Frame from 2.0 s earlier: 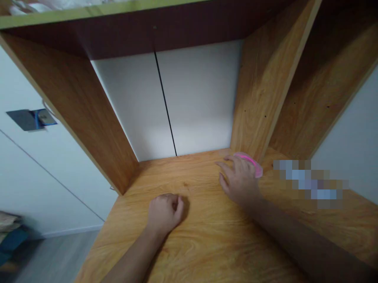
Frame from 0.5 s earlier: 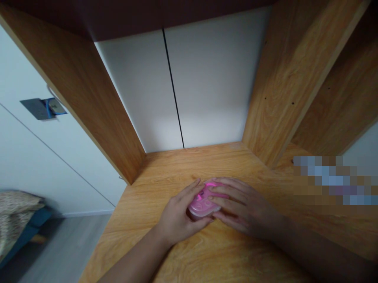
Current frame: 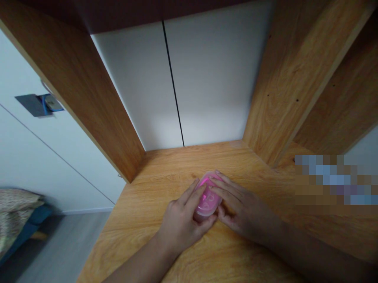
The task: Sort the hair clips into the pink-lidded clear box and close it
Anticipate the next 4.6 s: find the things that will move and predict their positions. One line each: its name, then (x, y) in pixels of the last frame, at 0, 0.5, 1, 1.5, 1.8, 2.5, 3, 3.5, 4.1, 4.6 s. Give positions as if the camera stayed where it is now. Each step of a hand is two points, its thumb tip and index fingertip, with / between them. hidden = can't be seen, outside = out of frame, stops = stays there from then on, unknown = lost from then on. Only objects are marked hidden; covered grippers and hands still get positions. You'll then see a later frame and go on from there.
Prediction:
clear plastic box with pink handle: (209, 196) (210, 197) (209, 192) (209, 189) (207, 187) stops
pink oval inner lid: (209, 196) (210, 198) (210, 192) (209, 191) (208, 188) (211, 186) (209, 192) (207, 194) (183, 184) (160, 173)
small elastic hair ties: hidden hidden (203, 197) (204, 191) (201, 189) (202, 188) (200, 193) (202, 200) (177, 188) (157, 175)
left hand: (213, 217)/(207, 186) (212, 219)/(210, 187) (207, 215)/(193, 173) (202, 208)/(181, 166) (199, 207)/(190, 171) (202, 210)/(193, 173) (201, 208)/(197, 183) (183, 190)/(191, 176) (173, 176)/(175, 174) (153, 171)/(153, 170)
right hand: (223, 203)/(207, 184) (229, 207)/(208, 187) (226, 199)/(221, 195) (221, 201)/(217, 171) (218, 198)/(213, 174) (220, 197)/(218, 176) (220, 203)/(218, 177) (220, 201)/(214, 175) (221, 201)/(214, 176) (222, 191)/(215, 174)

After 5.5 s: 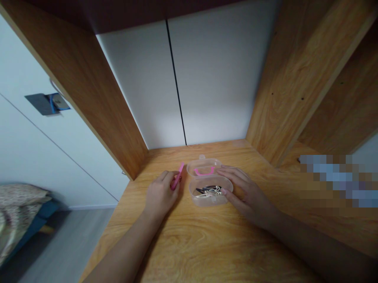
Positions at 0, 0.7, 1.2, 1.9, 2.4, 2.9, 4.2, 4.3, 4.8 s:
pink oval inner lid: (178, 177) (177, 175) (177, 174) (173, 187) (170, 172) (171, 179) (163, 175) stops
left hand: (178, 181)/(179, 175) (178, 178)/(178, 177) (175, 179)/(176, 175) (169, 197)/(170, 188) (165, 177)/(169, 174) (163, 183)/(168, 179) (183, 186)/(187, 182) (189, 192)/(194, 187) (189, 194)/(191, 188)

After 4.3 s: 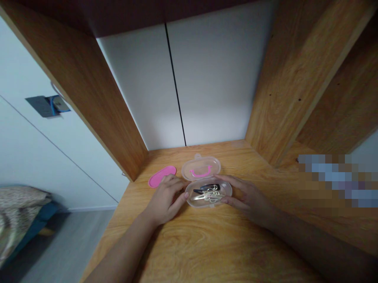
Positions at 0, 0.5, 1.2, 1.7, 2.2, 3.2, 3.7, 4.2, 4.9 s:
clear plastic box with pink handle: (206, 184) (206, 185) (202, 181) (204, 184) (205, 186) (206, 179) (200, 168) (201, 177) (198, 171)
bunch of gold hair clips: (209, 195) (205, 190) (207, 195) (207, 200) (208, 204) stops
left hand: (189, 193)/(194, 187) (189, 195)/(191, 189) (184, 192)/(185, 170) (183, 198)/(185, 173) (184, 198)/(186, 174) (190, 198)/(190, 178) (185, 187)/(186, 173) (185, 191)/(189, 174) (181, 185)/(184, 174)
right hand: (221, 197)/(214, 176) (222, 195)/(216, 173) (225, 194)/(215, 179) (230, 196)/(218, 192) (231, 197)/(220, 196) (225, 185)/(219, 165) (227, 188)/(217, 171) (225, 192)/(214, 173) (223, 198)/(212, 176)

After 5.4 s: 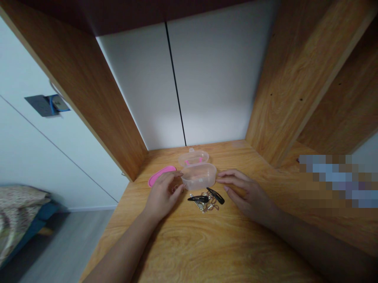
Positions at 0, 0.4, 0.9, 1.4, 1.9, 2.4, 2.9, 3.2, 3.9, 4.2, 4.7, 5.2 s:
black snap hair clip: (198, 199) (198, 199) (198, 199) (199, 199) (198, 198) (196, 195) (191, 183) (188, 183) (194, 190) (191, 186) (193, 186) (181, 175)
black snap hair clip: (216, 196) (216, 196) (215, 196) (215, 195) (215, 197) (213, 200) (213, 194) (212, 194) (222, 198) (225, 199) (224, 188) (218, 182)
left hand: (182, 185)/(183, 176) (181, 185)/(181, 172) (191, 198)/(193, 193) (193, 201)/(195, 199) (191, 200)/(191, 202) (190, 197)/(191, 198) (185, 188)/(186, 189) (184, 189)/(187, 187) (185, 192)/(190, 193) (184, 188)/(192, 185) (187, 191)/(191, 187) (180, 185)/(178, 165)
right hand: (226, 188)/(215, 183) (224, 191)/(215, 193) (220, 197)/(213, 195) (218, 203)/(213, 193) (218, 202)/(213, 197) (219, 201)/(211, 199) (222, 194)/(213, 196) (221, 195)/(212, 193) (220, 203)/(217, 200) (222, 203)/(221, 204) (223, 197)/(218, 191) (223, 193)/(214, 193)

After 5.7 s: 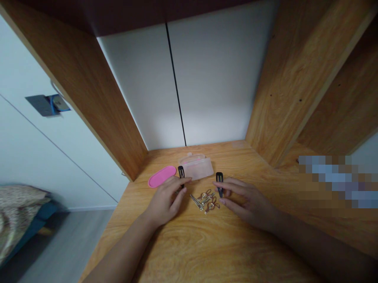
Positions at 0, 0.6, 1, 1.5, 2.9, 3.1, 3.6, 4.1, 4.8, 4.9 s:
black snap hair clip: (181, 175) (183, 183) (198, 190) (195, 188) (187, 186) (180, 182) (193, 189) (188, 191) (188, 181) (189, 182)
black snap hair clip: (220, 183) (217, 185) (216, 188) (215, 189) (221, 181) (224, 184) (224, 185) (221, 192) (221, 179) (221, 181)
left hand: (184, 191)/(191, 181) (190, 196)/(201, 191) (203, 208)/(211, 212) (201, 205)/(208, 210) (190, 191)/(183, 202) (184, 187)/(183, 203) (193, 192)/(199, 186) (196, 197)/(193, 188) (195, 195)/(196, 189) (195, 197)/(197, 189)
right hand: (222, 200)/(213, 186) (221, 200)/(211, 199) (219, 207)/(210, 204) (218, 207)/(209, 206) (228, 185)/(227, 196) (233, 185)/(231, 198) (226, 187)/(219, 193) (221, 193)/(215, 196) (224, 192)/(215, 185) (223, 194)/(214, 186)

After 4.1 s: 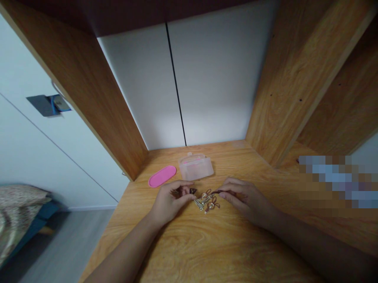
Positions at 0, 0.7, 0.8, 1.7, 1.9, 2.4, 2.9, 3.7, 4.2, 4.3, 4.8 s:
black snap hair clip: (188, 191) (188, 181) (188, 182) (191, 179) (196, 189) (194, 184) (196, 183) (201, 188) (205, 196) (206, 197) (207, 201)
black snap hair clip: (221, 192) (221, 179) (220, 181) (217, 181) (221, 188) (221, 183) (222, 184) (220, 189) (212, 194) (213, 195) (215, 197)
left hand: (196, 197)/(193, 188) (195, 194)/(196, 189) (195, 196)/(197, 188) (195, 194)/(198, 191) (192, 193)/(192, 196) (193, 193)/(193, 181) (194, 192)/(194, 182) (195, 197)/(197, 184) (200, 204)/(208, 198) (202, 205)/(209, 199) (205, 209)/(210, 203)
right hand: (221, 193)/(214, 195) (224, 192)/(215, 185) (223, 194)/(214, 185) (223, 195)/(212, 194) (224, 194)/(219, 199) (224, 189)/(218, 169) (221, 190)/(222, 190) (222, 184)/(225, 184) (220, 192)/(222, 193) (220, 193)/(223, 192) (219, 197)/(218, 199)

